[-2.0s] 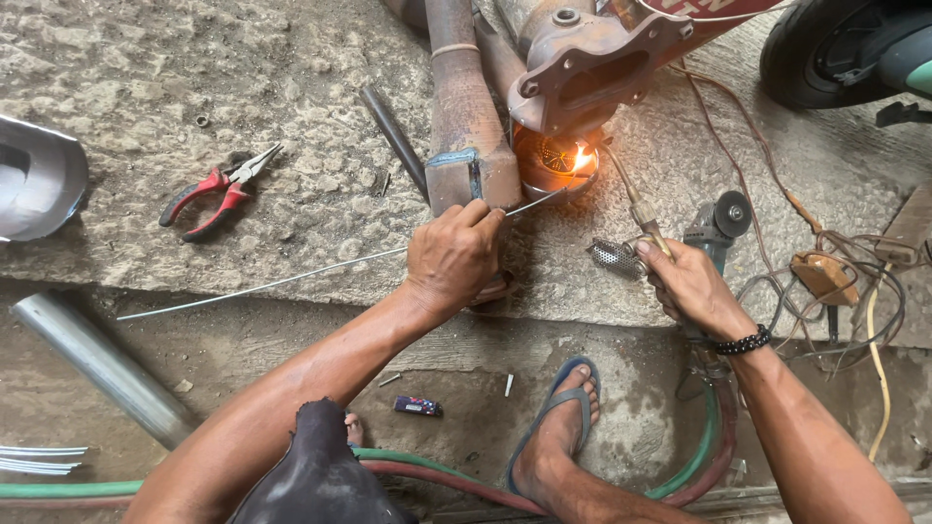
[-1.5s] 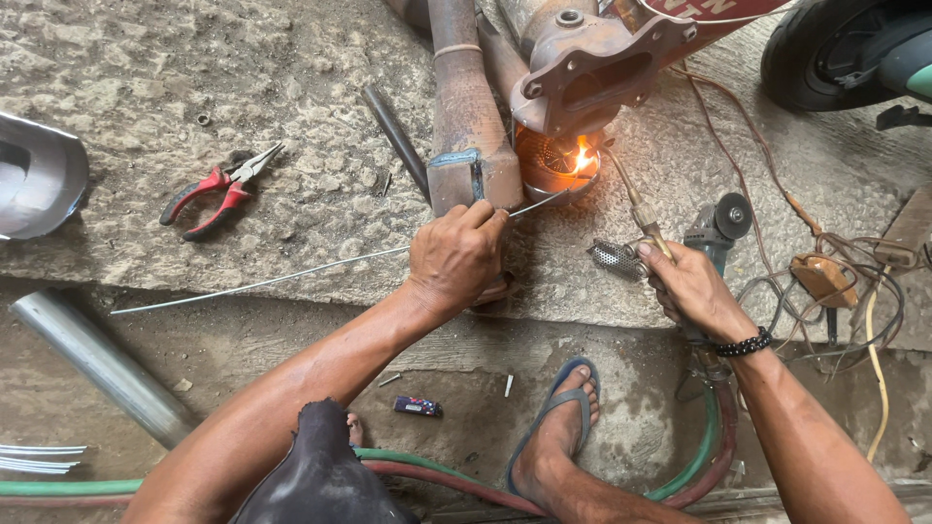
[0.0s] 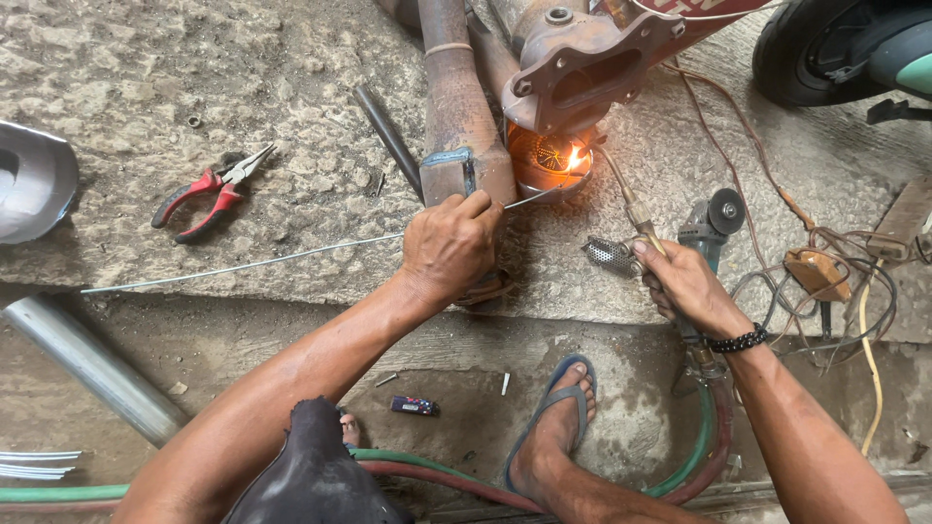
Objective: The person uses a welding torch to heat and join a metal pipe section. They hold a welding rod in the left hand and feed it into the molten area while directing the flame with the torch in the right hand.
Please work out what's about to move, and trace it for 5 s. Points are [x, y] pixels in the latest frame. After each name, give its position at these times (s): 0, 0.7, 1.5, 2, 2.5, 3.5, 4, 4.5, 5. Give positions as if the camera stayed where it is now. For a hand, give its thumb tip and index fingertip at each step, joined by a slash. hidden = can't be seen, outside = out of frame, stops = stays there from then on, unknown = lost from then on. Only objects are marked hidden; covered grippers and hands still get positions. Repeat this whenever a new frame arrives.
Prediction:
thin metal welding rod: [326, 249] [322, 246] [325, 244] [339, 238] [335, 239] [341, 234] stops
left hand: [488, 218]/[489, 225] [492, 216]/[489, 224] [492, 216]/[490, 224] [492, 211]/[492, 220] [493, 211]/[492, 220] [492, 210]/[491, 218] [490, 213]/[491, 216] [490, 208]/[495, 211] [491, 207]/[497, 208]

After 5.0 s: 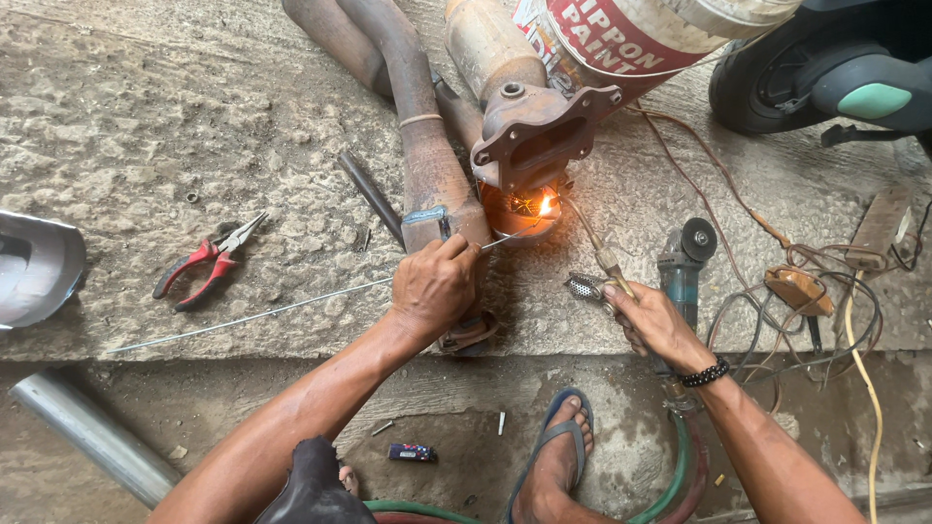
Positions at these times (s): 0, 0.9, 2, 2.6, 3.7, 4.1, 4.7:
thin metal welding rod: [332, 294] [330, 293] [323, 293] [324, 289] [333, 311] stops
left hand: [467, 259]/[474, 260] [472, 254]/[476, 256] [479, 252]/[478, 257] [482, 252]/[480, 257] [428, 279]/[437, 279] stops

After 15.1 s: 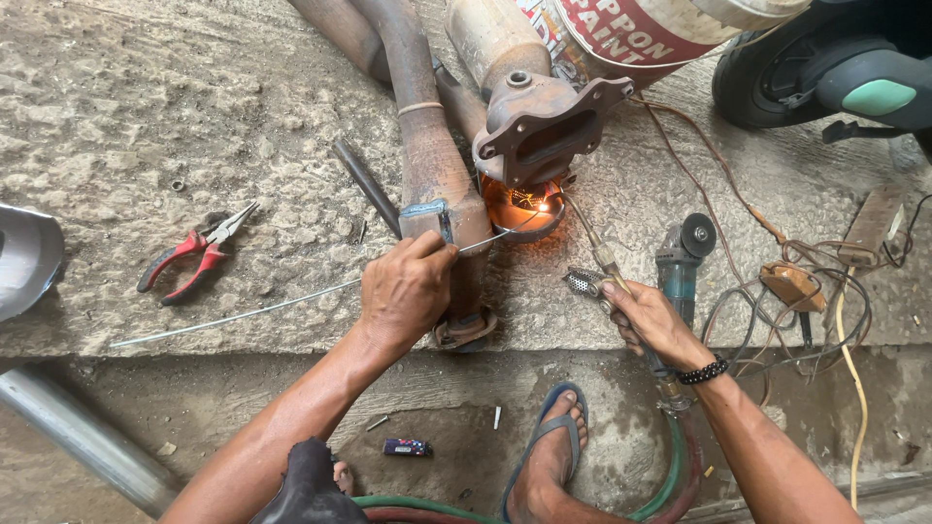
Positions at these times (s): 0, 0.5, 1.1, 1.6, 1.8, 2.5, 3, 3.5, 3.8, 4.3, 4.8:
thin metal welding rod: [333, 288] [336, 298] [312, 283] [206, 367] [200, 384] [391, 390] [449, 401] [489, 393] [517, 390] [542, 394] [546, 385]
brass gas welding torch: [617, 279] [618, 281] [617, 283] [628, 303] [632, 288] [638, 339] [583, 306] [556, 281] [572, 278] [560, 272] [560, 259]
left hand: [445, 253]/[449, 266] [444, 265]/[455, 264] [443, 251]/[453, 235] [267, 339]/[274, 324] [260, 355]/[269, 344] [394, 398]/[401, 392] [453, 394]/[460, 384] [490, 393]/[493, 386] [511, 363]/[513, 362] [517, 333]/[525, 333] [524, 330]/[529, 330]
right hand: [607, 283]/[609, 308] [605, 282]/[607, 307] [605, 282]/[606, 308] [619, 305]/[617, 325] [628, 297]/[622, 312] [642, 369]/[626, 363] [584, 315]/[579, 338] [538, 282]/[554, 307] [552, 280]/[574, 305] [543, 271]/[566, 298] [544, 259]/[567, 285]

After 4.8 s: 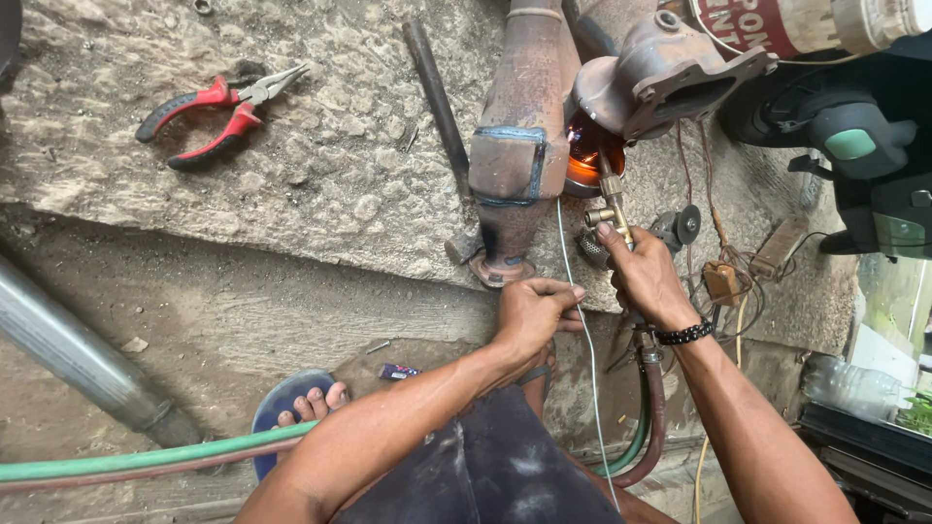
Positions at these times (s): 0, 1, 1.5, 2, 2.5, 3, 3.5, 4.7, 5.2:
thin metal welding rod: [590, 344] [598, 327] [597, 327] [597, 327] [600, 325] [602, 327] [606, 331] [589, 311] [591, 312]
left hand: [581, 288]/[577, 289] [591, 273]/[586, 277] [591, 272]/[588, 274] [588, 269]/[586, 271] [590, 270]/[586, 272] [593, 267]/[589, 269] [597, 268]/[593, 269] [588, 291]/[587, 290] [593, 283]/[590, 280]

